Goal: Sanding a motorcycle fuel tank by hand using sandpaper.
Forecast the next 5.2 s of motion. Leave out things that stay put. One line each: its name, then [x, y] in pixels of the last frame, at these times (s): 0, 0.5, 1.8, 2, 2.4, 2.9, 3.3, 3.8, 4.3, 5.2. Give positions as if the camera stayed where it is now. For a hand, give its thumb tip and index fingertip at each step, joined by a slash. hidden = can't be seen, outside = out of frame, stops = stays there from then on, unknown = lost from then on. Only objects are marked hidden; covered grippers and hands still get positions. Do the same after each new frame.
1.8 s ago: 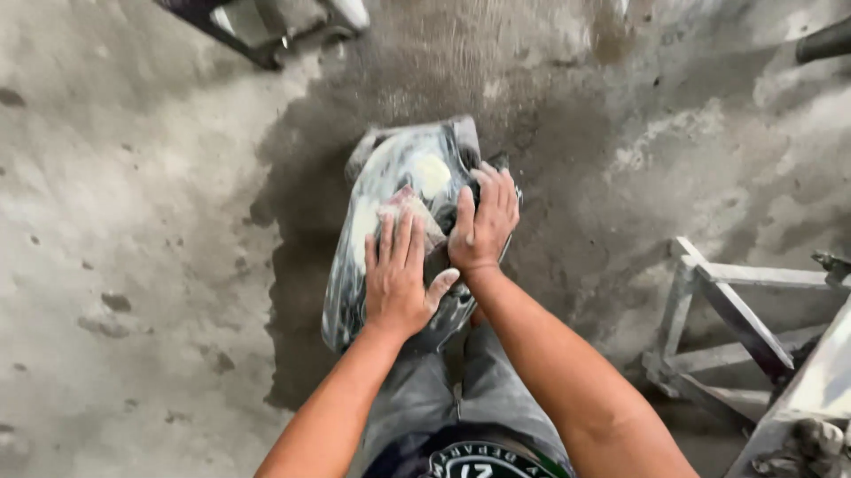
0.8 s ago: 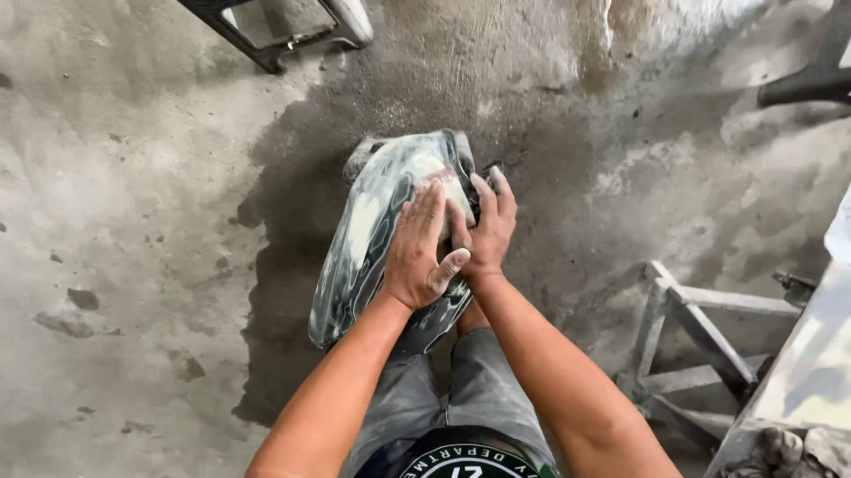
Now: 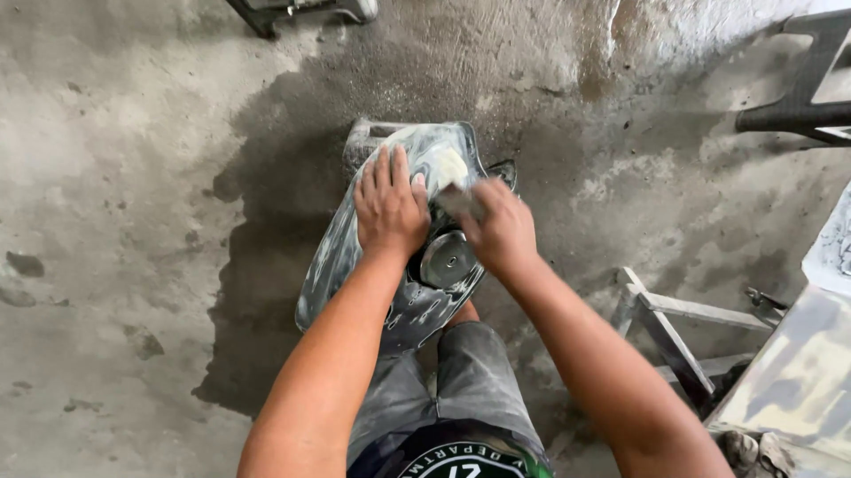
motorcycle fuel tank: [403, 239] [404, 242] [411, 241] [413, 237] [416, 246] [413, 262] [438, 268] [430, 274] [454, 293] [441, 309]
folded piece of sandpaper: [459, 203] [461, 201] [459, 200] [468, 134] [468, 136] [462, 159] [510, 187] [531, 206] [542, 180] [481, 199]
left hand: [419, 182]/[394, 146] [426, 183]/[398, 148] [423, 183]/[402, 152] [424, 186]/[404, 155] [422, 187]/[405, 158] [414, 202]/[403, 165] [420, 210]/[410, 189] [325, 251]/[343, 270] [349, 304]/[350, 331] [345, 334]/[376, 343]
right hand: [456, 212]/[469, 198] [456, 209]/[468, 190] [451, 196]/[470, 187] [454, 147]/[478, 142] [455, 143]/[478, 142] [447, 175]/[468, 174] [496, 187]/[512, 190] [527, 199]/[545, 212] [536, 179]/[562, 185] [474, 194]/[494, 184]

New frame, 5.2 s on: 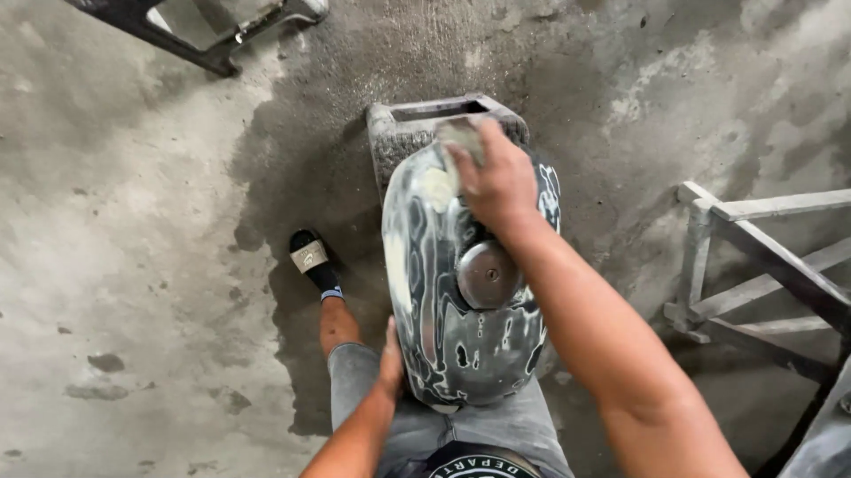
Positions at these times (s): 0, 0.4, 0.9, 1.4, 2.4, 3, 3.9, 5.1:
folded piece of sandpaper: [461, 143] [464, 135] [457, 178] [446, 147] [432, 136] [454, 190] [456, 201] [441, 129]
left hand: [391, 320]/[426, 320] [443, 274]/[383, 231] [493, 229]/[406, 172] [499, 238]/[417, 171] [494, 236]/[407, 172] [494, 238]/[405, 168] [491, 233]/[406, 172] [500, 244]/[410, 171]
right hand: [452, 141]/[470, 122] [456, 136]/[479, 131] [450, 186]/[466, 166] [438, 159]/[454, 152] [427, 146]/[438, 130] [446, 193]/[467, 192] [448, 205]/[468, 201] [433, 130]/[442, 113]

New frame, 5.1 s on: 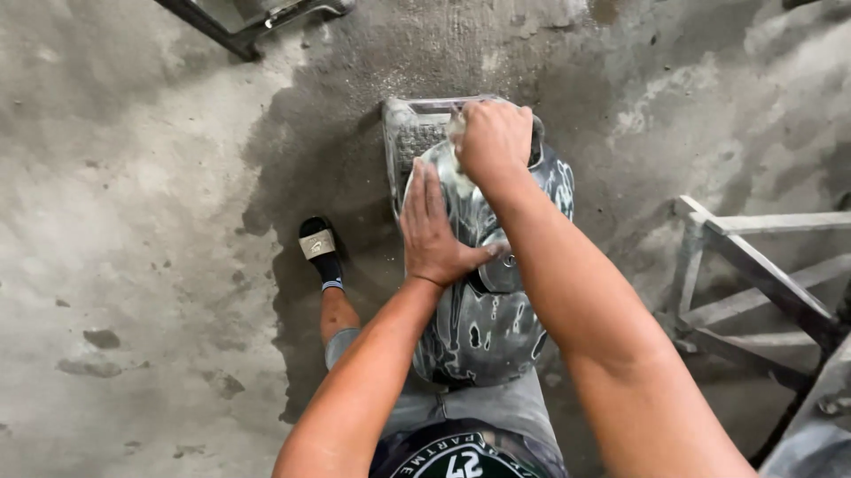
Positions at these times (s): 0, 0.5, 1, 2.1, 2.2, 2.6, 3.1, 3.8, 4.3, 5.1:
folded piece of sandpaper: [457, 127] [485, 180] [433, 156] [467, 187] [465, 182] [448, 168] [459, 186] [467, 192] [446, 163] [454, 165]
left hand: [508, 244]/[426, 166] [493, 252]/[459, 197] [409, 157]/[420, 144] [450, 184]/[471, 180] [451, 201]/[476, 184] [449, 187]/[468, 181] [444, 189]/[453, 175] [456, 215]/[476, 198] [436, 174]/[452, 153] [450, 192]/[474, 177]
right hand: [450, 128]/[460, 112] [487, 179]/[490, 165] [504, 159]/[517, 140] [504, 155]/[502, 157] [505, 153]/[504, 153] [505, 160]/[504, 159] [507, 159]/[507, 158] [507, 158]/[506, 147] [505, 154]/[510, 135] [511, 153]/[513, 137]

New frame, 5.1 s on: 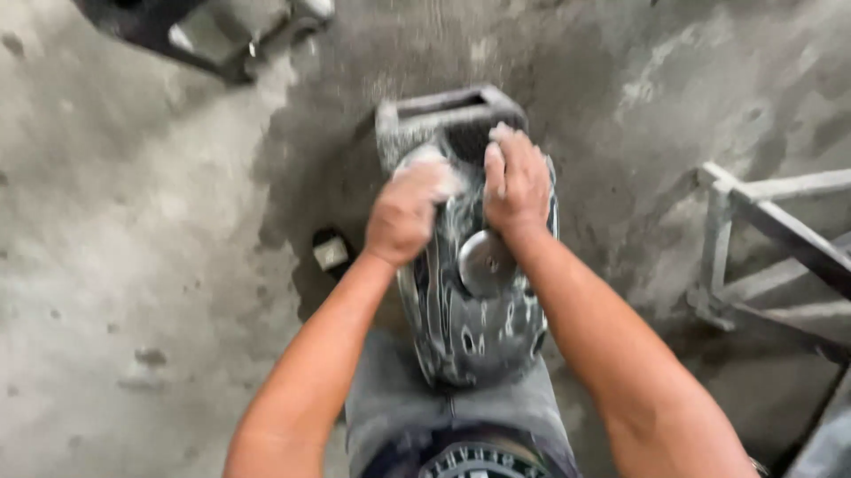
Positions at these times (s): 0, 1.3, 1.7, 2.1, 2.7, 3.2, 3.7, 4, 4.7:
folded piece of sandpaper: [433, 173] [454, 198] [424, 169] [418, 165] [427, 173] [461, 189] [424, 157] [420, 155] [420, 169]
left hand: [433, 201]/[456, 183] [445, 222]/[456, 187] [428, 199]/[444, 176] [420, 188]/[434, 169] [432, 202]/[446, 180] [441, 201]/[450, 180] [417, 178]/[435, 166] [416, 183]/[436, 165] [409, 186]/[425, 165]

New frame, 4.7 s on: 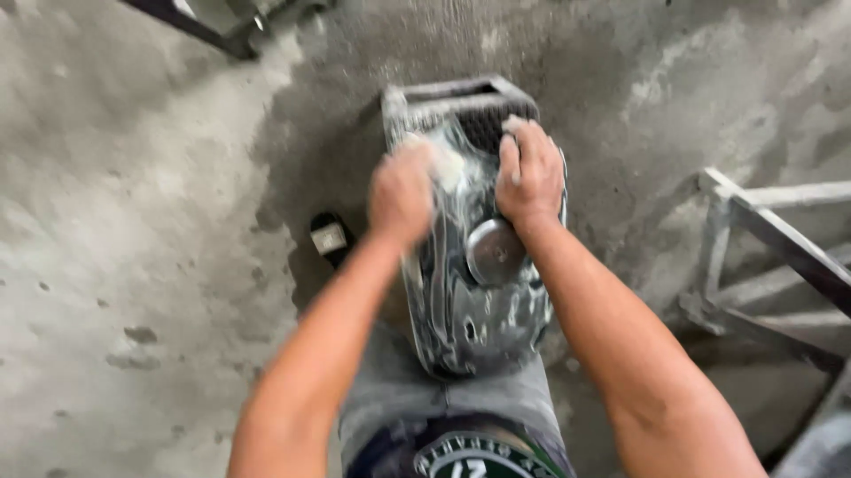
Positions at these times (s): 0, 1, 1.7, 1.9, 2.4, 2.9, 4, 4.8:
folded piece of sandpaper: [425, 153] [352, 210] [442, 157] [461, 188] [464, 148] [458, 200] [454, 196] [461, 167]
left hand: [413, 170]/[430, 148] [352, 227]/[349, 205] [440, 190]/[445, 163] [455, 218]/[468, 186] [462, 182]/[464, 147] [461, 223]/[465, 190] [458, 221]/[459, 190] [459, 198]/[460, 166]
right hand: [507, 141]/[509, 127] [431, 164]/[455, 112] [501, 154]/[536, 118] [506, 139]/[534, 108] [504, 136]/[521, 115] stops

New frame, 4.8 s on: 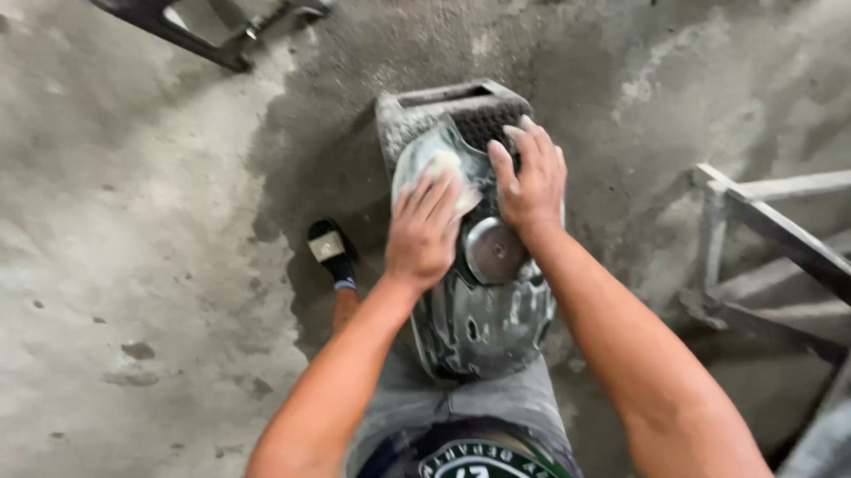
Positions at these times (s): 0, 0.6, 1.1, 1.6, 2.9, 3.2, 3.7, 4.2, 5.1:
folded piece of sandpaper: [455, 186] [456, 209] [450, 210] [441, 159] [444, 204] [440, 155] [442, 204] [450, 204] [431, 152]
left hand: [454, 217]/[454, 184] [459, 225]/[461, 193] [453, 234]/[452, 198] [449, 196]/[448, 167] [450, 220]/[447, 188] [445, 181]/[439, 153] [446, 220]/[442, 190] [452, 231]/[452, 196] [441, 173]/[445, 160]

